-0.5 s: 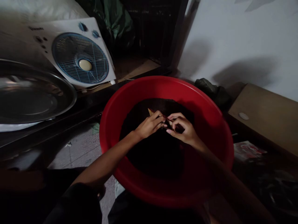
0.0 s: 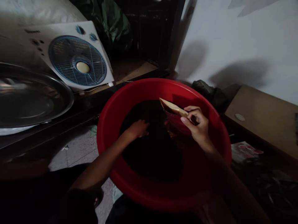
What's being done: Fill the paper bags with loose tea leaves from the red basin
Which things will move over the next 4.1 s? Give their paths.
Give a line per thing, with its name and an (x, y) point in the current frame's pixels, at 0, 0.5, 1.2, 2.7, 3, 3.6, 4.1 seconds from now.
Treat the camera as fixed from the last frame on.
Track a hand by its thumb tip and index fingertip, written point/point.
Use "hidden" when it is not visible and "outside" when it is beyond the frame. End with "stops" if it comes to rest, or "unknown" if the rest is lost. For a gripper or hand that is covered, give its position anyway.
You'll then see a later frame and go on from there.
red paper bag: (174, 118) (177, 117) (167, 122) (177, 114) (175, 115) (165, 123) (161, 128)
right hand: (182, 118)/(187, 120) (183, 116)/(184, 113) (170, 123)/(171, 124) (184, 115)/(185, 116) (181, 117)/(182, 118) (167, 131)/(168, 131) (164, 134)/(165, 134)

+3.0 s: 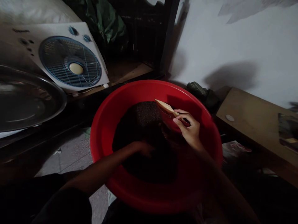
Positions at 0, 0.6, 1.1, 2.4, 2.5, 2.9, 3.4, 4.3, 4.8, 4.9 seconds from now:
red paper bag: (169, 117) (159, 125) (155, 130) (165, 119) (163, 120) (157, 126) (156, 129) (159, 125) (160, 123) (161, 122)
right hand: (175, 119)/(176, 120) (161, 133)/(162, 133) (158, 136)/(159, 136) (172, 120)/(174, 121) (170, 123)/(172, 123) (162, 131)/(163, 131) (160, 133)/(161, 134) (165, 128)/(167, 129) (168, 122)/(169, 123) (172, 119)/(173, 120)

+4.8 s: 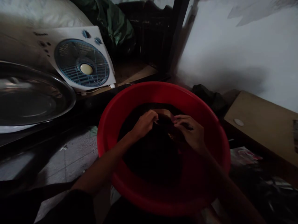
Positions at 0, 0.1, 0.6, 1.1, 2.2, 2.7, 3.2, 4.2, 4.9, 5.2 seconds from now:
red paper bag: (166, 124) (167, 122) (176, 122) (158, 119) (182, 121) (171, 124) (170, 123) (164, 131) (179, 119) (178, 119)
left hand: (153, 118)/(157, 120) (150, 118)/(157, 119) (154, 114)/(153, 104) (136, 100)/(137, 105) (146, 145)/(150, 134) unknown
right hand: (175, 123)/(176, 125) (179, 120)/(180, 121) (190, 117)/(194, 121) (176, 123)/(178, 121) (207, 119)/(211, 121) (187, 125)/(186, 124) (187, 125)/(185, 125) (170, 135)/(169, 135) (196, 118)/(195, 121) (194, 119)/(193, 121)

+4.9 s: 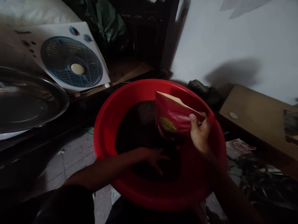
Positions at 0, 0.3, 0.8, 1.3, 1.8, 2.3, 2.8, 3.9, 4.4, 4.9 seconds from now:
red paper bag: (175, 116) (174, 116) (167, 120) (161, 126) (164, 127) (174, 118) (171, 118) (166, 125) (173, 116) (171, 117)
left hand: (162, 174)/(171, 158) (156, 183)/(168, 164) (158, 139)/(161, 136) (155, 119)/(153, 116) (154, 117)/(156, 115) (156, 175)/(167, 164) unknown
right hand: (192, 115)/(191, 117) (189, 115)/(189, 117) (178, 122)/(178, 124) (168, 130)/(166, 129) (172, 125)/(171, 127) (190, 115)/(190, 116) (185, 117)/(184, 118) (173, 124)/(172, 126) (186, 115)/(186, 116) (184, 117)/(183, 118)

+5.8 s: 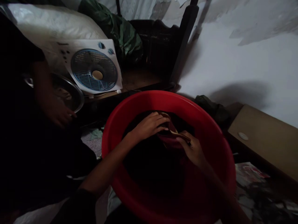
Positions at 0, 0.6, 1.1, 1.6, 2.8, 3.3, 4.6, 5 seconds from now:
red paper bag: (171, 135) (182, 128) (181, 129) (175, 131) stops
left hand: (168, 128)/(171, 122) (150, 161)/(155, 145) (162, 165)/(162, 159) (169, 117)/(168, 118) unknown
right hand: (177, 136)/(176, 138) (199, 127)/(197, 128) (195, 128)/(193, 129) (186, 133)/(183, 134) (189, 129)/(186, 129) (189, 130)/(186, 130) (188, 130)/(185, 130) (187, 131)/(184, 132)

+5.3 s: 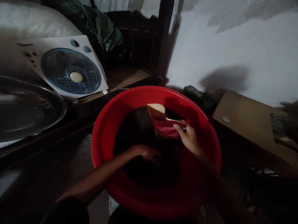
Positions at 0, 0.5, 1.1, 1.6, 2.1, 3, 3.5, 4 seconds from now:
left hand: (158, 167)/(160, 164) (152, 114)/(153, 112) (140, 110)/(145, 107) unknown

